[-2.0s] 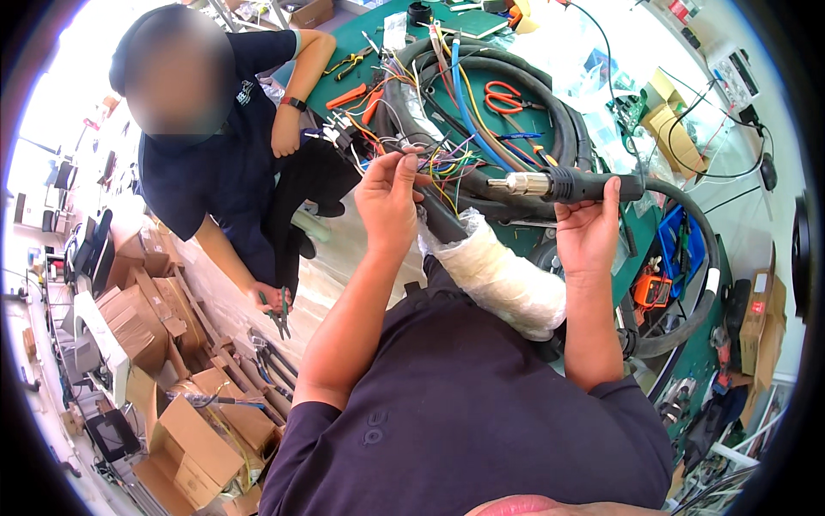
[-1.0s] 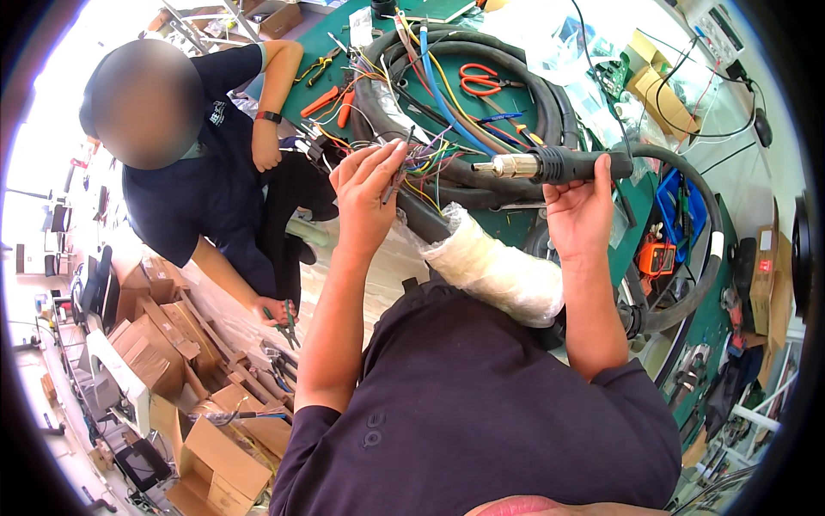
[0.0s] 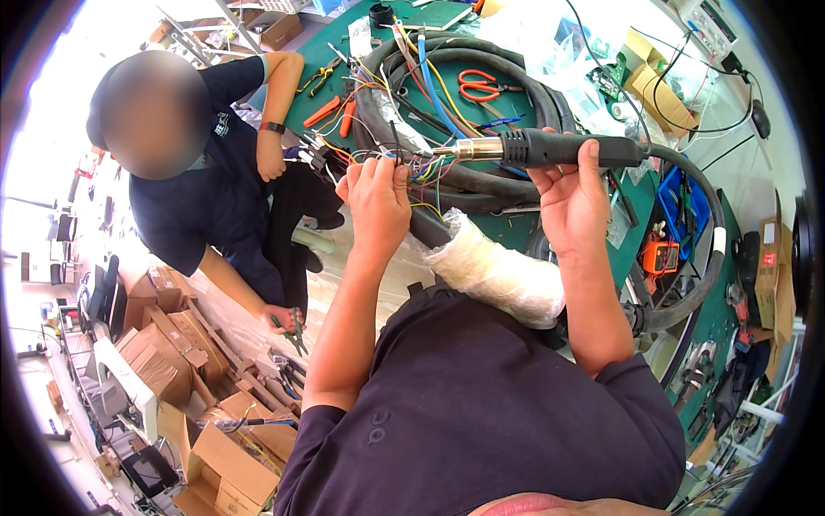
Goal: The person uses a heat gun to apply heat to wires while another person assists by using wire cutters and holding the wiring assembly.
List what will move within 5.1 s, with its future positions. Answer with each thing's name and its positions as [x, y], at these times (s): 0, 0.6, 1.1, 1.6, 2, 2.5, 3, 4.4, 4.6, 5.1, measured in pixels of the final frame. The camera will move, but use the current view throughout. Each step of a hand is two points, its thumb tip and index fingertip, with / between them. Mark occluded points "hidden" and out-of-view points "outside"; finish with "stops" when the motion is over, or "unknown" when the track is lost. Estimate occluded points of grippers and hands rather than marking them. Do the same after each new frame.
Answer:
black heat gun: [541, 148] [521, 132] stops
right hand: [595, 145]/[564, 137] [563, 121]/[542, 120] [558, 124]/[538, 122] stops

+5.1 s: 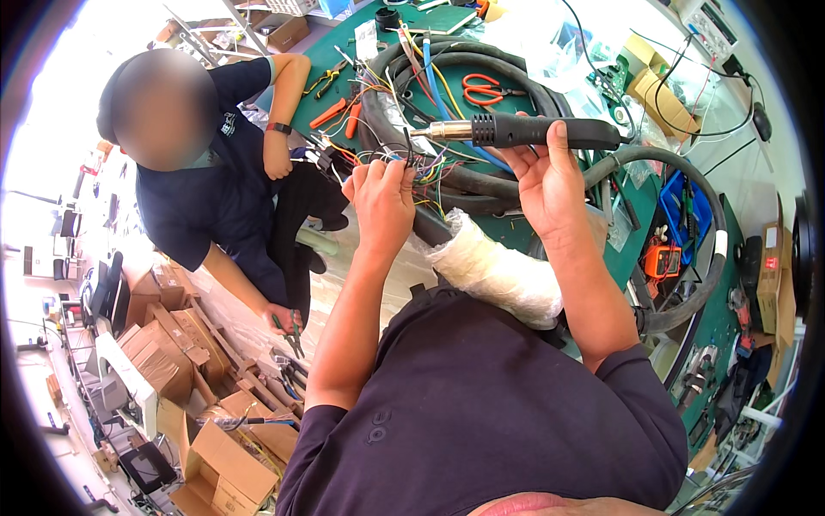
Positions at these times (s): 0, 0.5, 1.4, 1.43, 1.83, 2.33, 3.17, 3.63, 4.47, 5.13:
black heat gun: [518, 130] [518, 131] [518, 130] [518, 130] [517, 129] [517, 129] [524, 135] [538, 110] [516, 117] [521, 114]
right hand: [562, 125]/[534, 123] [560, 125]/[540, 122] [561, 125]/[538, 122] [561, 125]/[538, 122] [561, 124]/[539, 121] [562, 124]/[538, 121] [569, 130]/[547, 124] [559, 103]/[557, 83] [516, 119]/[518, 93] [521, 114]/[526, 91]

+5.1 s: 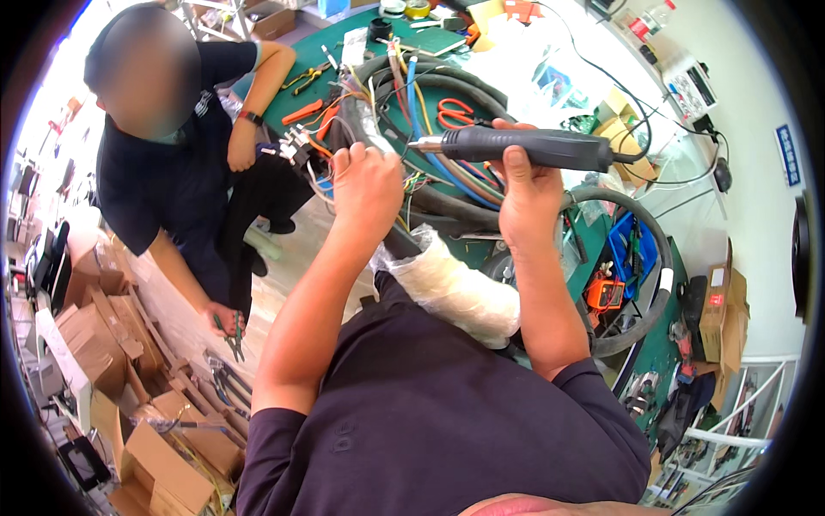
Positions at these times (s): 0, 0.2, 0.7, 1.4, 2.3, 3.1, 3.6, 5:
black heat gun: [509, 146] [516, 147] [517, 141] [522, 148] [464, 135] [447, 131] [446, 129] [455, 134]
bundle of thin multicolored wires: [407, 177] [409, 176] [407, 177] [404, 181] [386, 182] [379, 181] stops
left hand: [389, 173]/[386, 176] [390, 175]/[387, 179] [386, 174]/[386, 177] [389, 170]/[382, 175] [364, 190]/[372, 197] [357, 191]/[366, 200] stops
right hand: [512, 146]/[517, 126] [520, 145]/[523, 126] [523, 143]/[526, 124] [555, 149]/[541, 137] [502, 117]/[473, 121] [484, 109]/[463, 117] [489, 105]/[457, 110] [500, 113]/[471, 119]

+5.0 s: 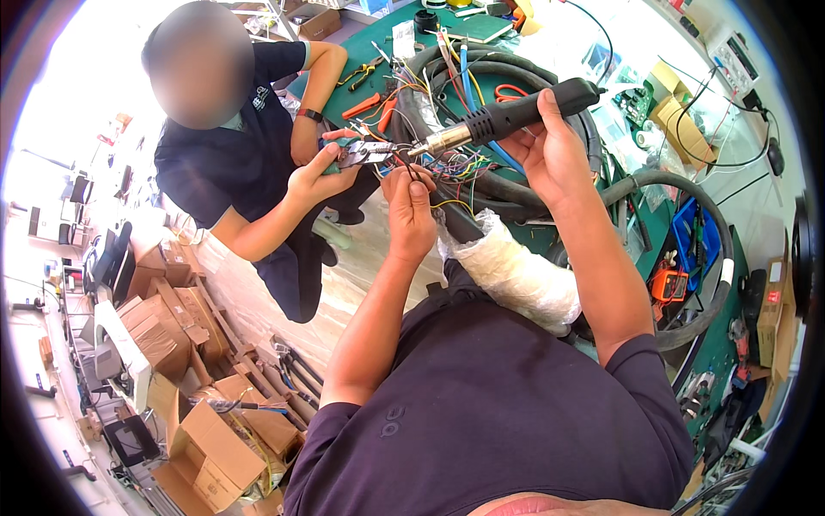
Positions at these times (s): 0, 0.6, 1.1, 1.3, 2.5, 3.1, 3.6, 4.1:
black heat gun: [508, 117] [533, 139] [537, 144] [535, 135] [504, 117] [531, 120] [619, 175] [622, 191]
left hand: [419, 180]/[429, 189] [418, 181]/[428, 189] [416, 182]/[426, 189] [417, 181]/[426, 188] [421, 182]/[428, 193] [431, 183]/[431, 183] [371, 230]/[356, 211] [382, 206]/[386, 198]
right hand: [549, 93]/[522, 101] [576, 119]/[552, 119] [579, 126]/[554, 124] [579, 120]/[555, 117] [549, 94]/[521, 98] [573, 104]/[549, 105] [642, 143]/[617, 142] [638, 160]/[612, 160]

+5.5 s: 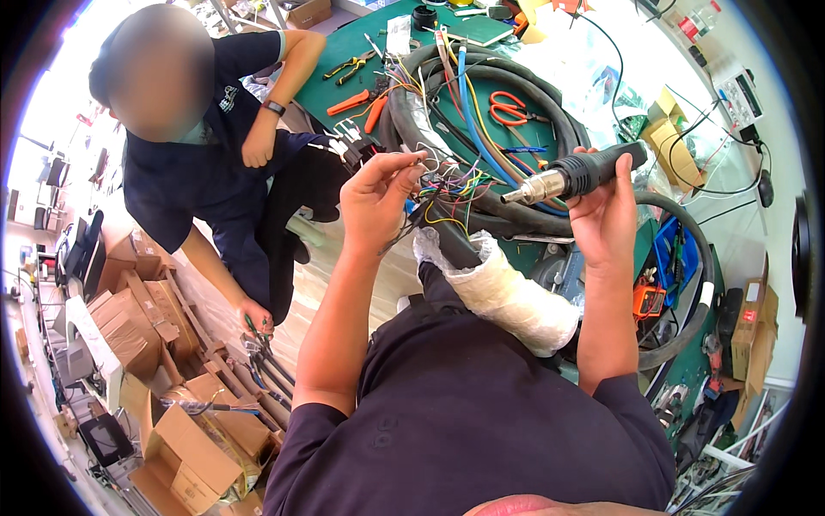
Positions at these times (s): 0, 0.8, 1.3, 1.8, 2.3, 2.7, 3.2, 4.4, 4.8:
black heat gun: [577, 174] [571, 177] [570, 183] [572, 181] [568, 177] [547, 140] [520, 116] [498, 120] [503, 120]
bundle of thin multicolored wires: [442, 183] [445, 187] [445, 187] [446, 181] [442, 179] [438, 174] [434, 175] stops
left hand: [419, 170]/[417, 155] [416, 189]/[417, 176] [415, 203]/[418, 193] [408, 194]/[409, 183] [386, 157]/[396, 150] [382, 138]/[388, 129] [380, 147]/[381, 145] [374, 158]/[378, 152] [378, 156]/[382, 151]
right hand: [630, 160]/[597, 154] [621, 166]/[592, 160] [620, 168]/[590, 164] [622, 167]/[594, 163] [619, 164]/[590, 157] [605, 130]/[571, 123] [574, 105]/[543, 103] [551, 104]/[517, 102] [551, 104]/[518, 103]

